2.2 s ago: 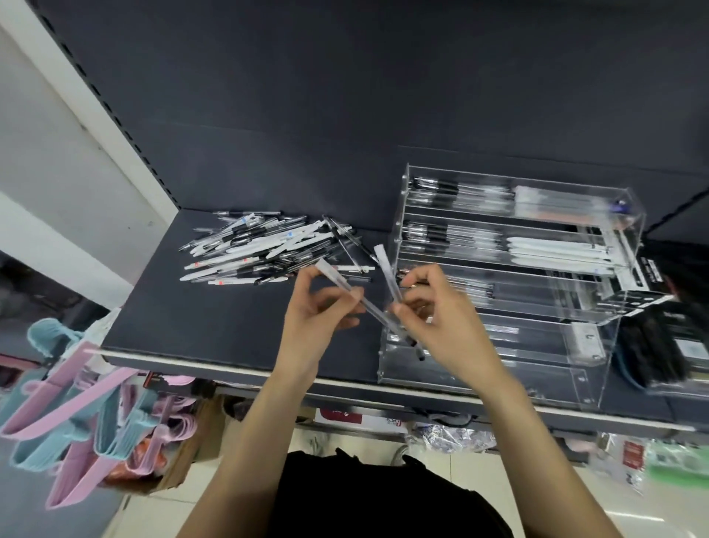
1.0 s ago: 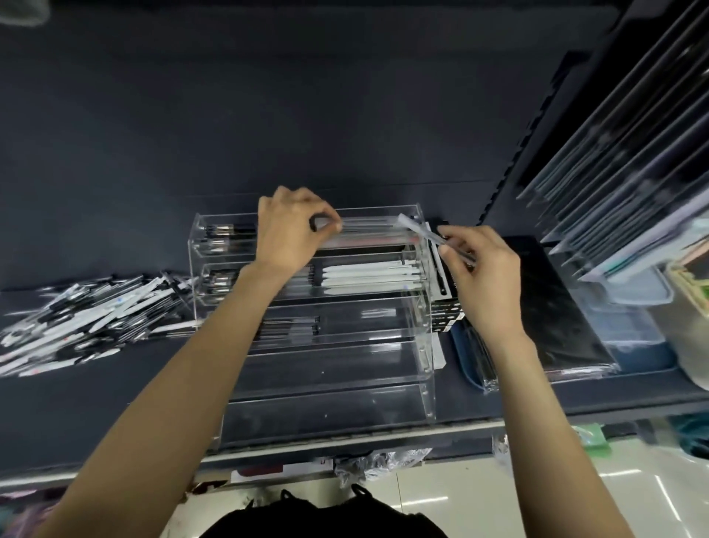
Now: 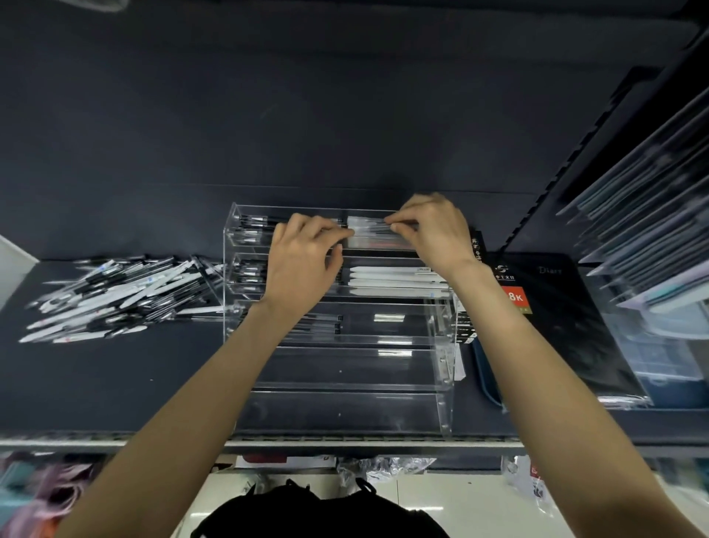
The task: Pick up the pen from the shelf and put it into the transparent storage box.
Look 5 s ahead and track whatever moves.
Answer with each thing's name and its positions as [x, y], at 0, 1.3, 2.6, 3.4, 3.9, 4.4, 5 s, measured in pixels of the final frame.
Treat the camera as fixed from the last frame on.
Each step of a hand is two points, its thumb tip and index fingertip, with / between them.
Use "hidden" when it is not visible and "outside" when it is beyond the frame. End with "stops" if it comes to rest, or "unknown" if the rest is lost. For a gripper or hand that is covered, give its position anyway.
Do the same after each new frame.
white pen with orange label: [100, 335] [104, 339] [83, 352] [84, 362] [106, 373] [268, 353] [373, 358]
white pen: hidden [199, 320] [104, 347] [87, 368] [105, 367] [292, 353] [395, 269]
clear pen with black grip: hidden hidden [91, 342] [87, 366] [103, 373] [282, 358] [392, 359]
left hand: [337, 243]/[346, 231] [93, 356]/[94, 339] [67, 348]/[84, 324] [81, 360]/[98, 343] [109, 366]/[119, 355] [281, 350]/[269, 323] [382, 350]/[358, 322]
right hand: [393, 221]/[388, 215] [204, 325]/[205, 308] [91, 349]/[92, 341] [75, 376]/[85, 355] [104, 385]/[104, 372] [309, 377]/[303, 371] [424, 273]/[419, 266]

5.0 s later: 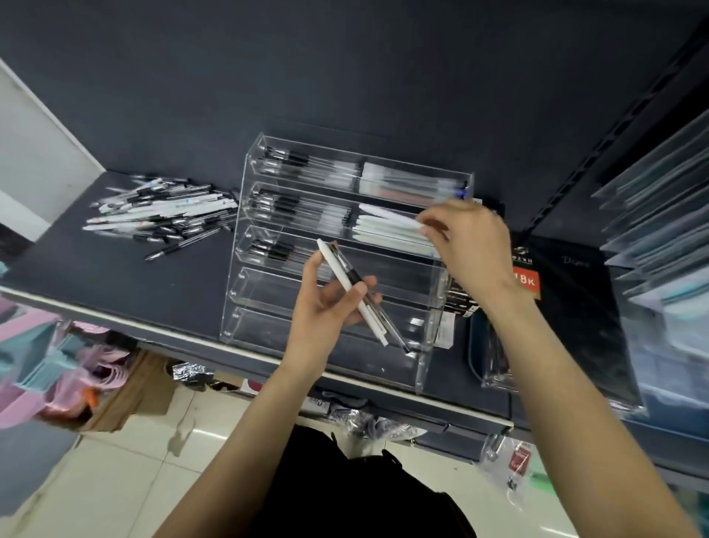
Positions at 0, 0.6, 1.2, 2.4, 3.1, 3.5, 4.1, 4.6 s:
white pen with orange label: [352, 292] [342, 277] [292, 266] [277, 256] [398, 232] hidden hidden hidden
clear pen with black grip: [369, 296] [359, 280] [355, 206] hidden hidden hidden hidden hidden
left hand: [361, 285]/[344, 255] [351, 271]/[332, 239] [297, 259]/[280, 238] [288, 259]/[277, 243] [327, 243]/[334, 222] [155, 241]/[169, 237] [119, 242]/[127, 220] [139, 239]/[151, 233]
right hand: [423, 226]/[421, 219] [373, 251]/[378, 244] [378, 222]/[373, 210] [303, 286]/[303, 274] [435, 246]/[437, 229] [259, 260]/[251, 251] [188, 250]/[174, 229] [184, 261]/[176, 239]

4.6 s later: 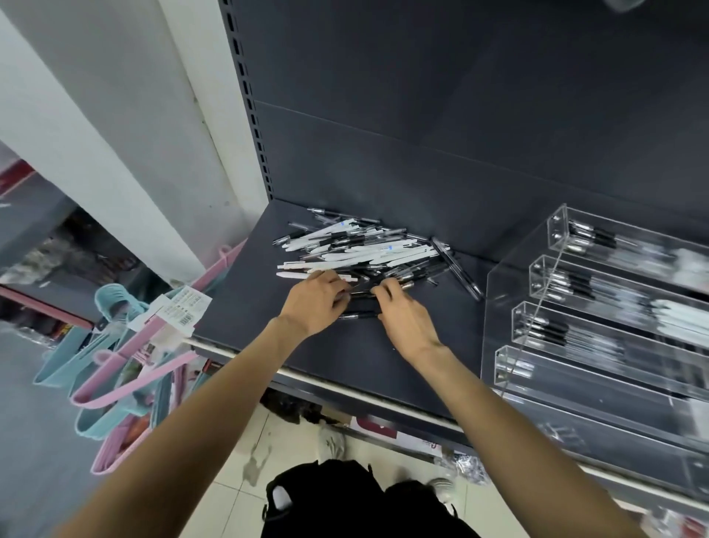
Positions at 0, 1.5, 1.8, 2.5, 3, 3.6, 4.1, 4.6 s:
small bunch of black-grip pens: [361, 294] [369, 292] [366, 308] [327, 308] [335, 320] [568, 376] [548, 396] [540, 386]
left hand: [348, 292]/[350, 282] [372, 315]/[391, 308] [370, 336]/[387, 333] [339, 325]/[351, 308] [359, 335]/[382, 326] [589, 412]/[611, 426] [564, 426]/[586, 420] [555, 409]/[573, 401]
right hand: [392, 319]/[379, 291] [383, 275]/[378, 266] [363, 277]/[368, 275] [363, 333]/[364, 332] [364, 356]/[366, 353] [581, 399]/[578, 396] [618, 345]/[610, 337] [591, 338]/[589, 328]

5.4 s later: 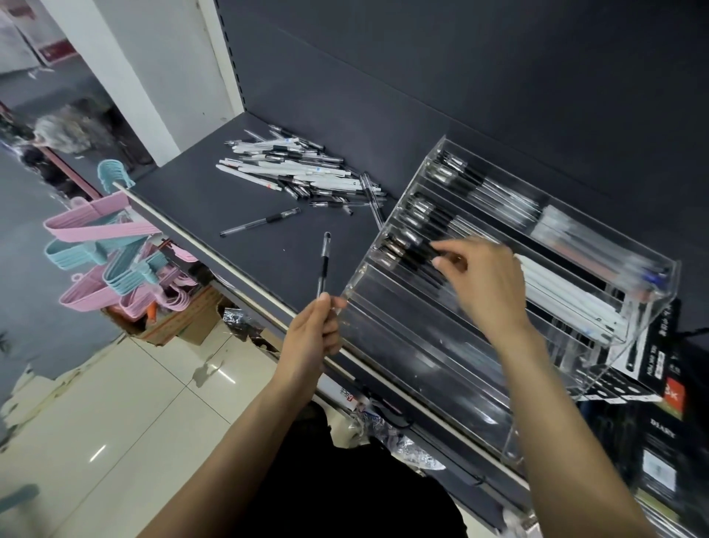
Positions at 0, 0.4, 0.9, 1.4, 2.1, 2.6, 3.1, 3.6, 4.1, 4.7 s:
small bunch of black-grip pens: [323, 274] [315, 276] [380, 263] [445, 273] [421, 267] hidden hidden hidden hidden hidden
clear pen with black grip: [260, 222] [260, 222] [260, 222] [260, 222] [260, 222] [260, 222] [265, 215] [270, 209] [278, 176] [259, 181]
bunch of clear black-grip pens: hidden hidden hidden [374, 200] [374, 200] [374, 200] [363, 189] [343, 203] [287, 191] [276, 188]
left hand: [324, 294]/[351, 307] [322, 295]/[347, 294] [404, 288]/[416, 287] [400, 263]/[399, 266] [399, 267]/[404, 253] [277, 223]/[278, 217] [265, 210]/[275, 204] [266, 203]/[273, 202] [278, 178]/[279, 174] [268, 180]/[274, 181]
right hand: [435, 258]/[434, 239] [411, 268]/[414, 259] [408, 300]/[403, 276] [491, 294]/[481, 283] [438, 287]/[428, 277] [347, 255]/[337, 237] [360, 216]/[376, 185] [347, 211]/[357, 202] [282, 194]/[297, 194] [275, 184]/[278, 177]

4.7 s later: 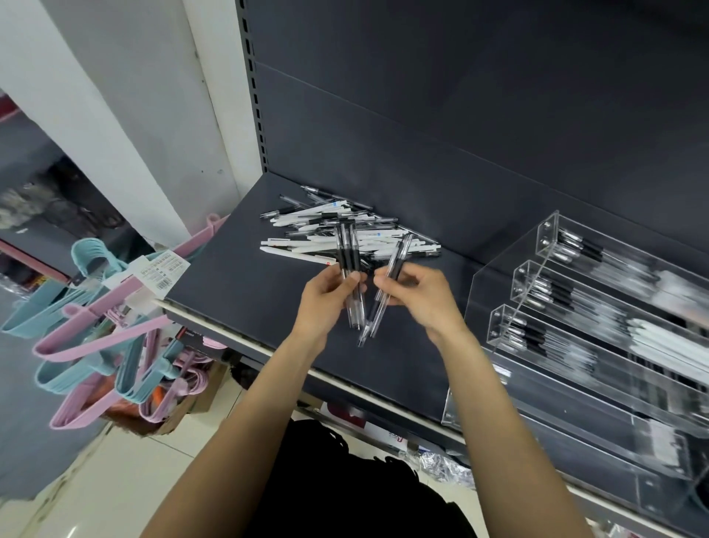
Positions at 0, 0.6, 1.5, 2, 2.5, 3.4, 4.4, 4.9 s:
bunch of clear black-grip pens: [383, 288] [366, 291] [332, 297] [290, 306] [389, 341] [510, 450] [493, 466] [541, 470]
left hand: [356, 273]/[363, 272] [371, 293]/[371, 276] [336, 307]/[348, 312] [299, 299]/[319, 285] [394, 345]/[408, 335] [482, 422]/[498, 405] [473, 432]/[485, 414] [518, 436]/[527, 406]
right hand: [373, 280]/[375, 272] [365, 279]/[369, 273] [368, 239]/[379, 239] [326, 327]/[327, 316] [402, 384]/[412, 370] [558, 409]/[538, 404] [552, 395]/[531, 384] [540, 466]/[527, 445]

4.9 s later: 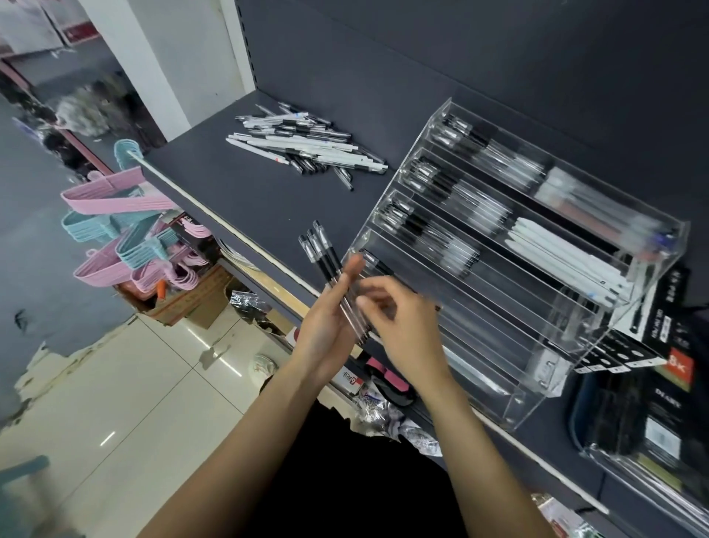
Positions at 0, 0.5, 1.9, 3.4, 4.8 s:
bunch of clear black-grip pens: [338, 281] [357, 276] [313, 282] [399, 272] hidden
left hand: [348, 274]/[371, 258] [372, 267]/[387, 253] [310, 271]/[330, 267] [372, 265]/[376, 266] [277, 145]/[282, 135]
right hand: [357, 299]/[355, 284] [402, 288]/[401, 277] [442, 304]/[435, 292] [423, 295]/[414, 286] [350, 169]/[347, 153]

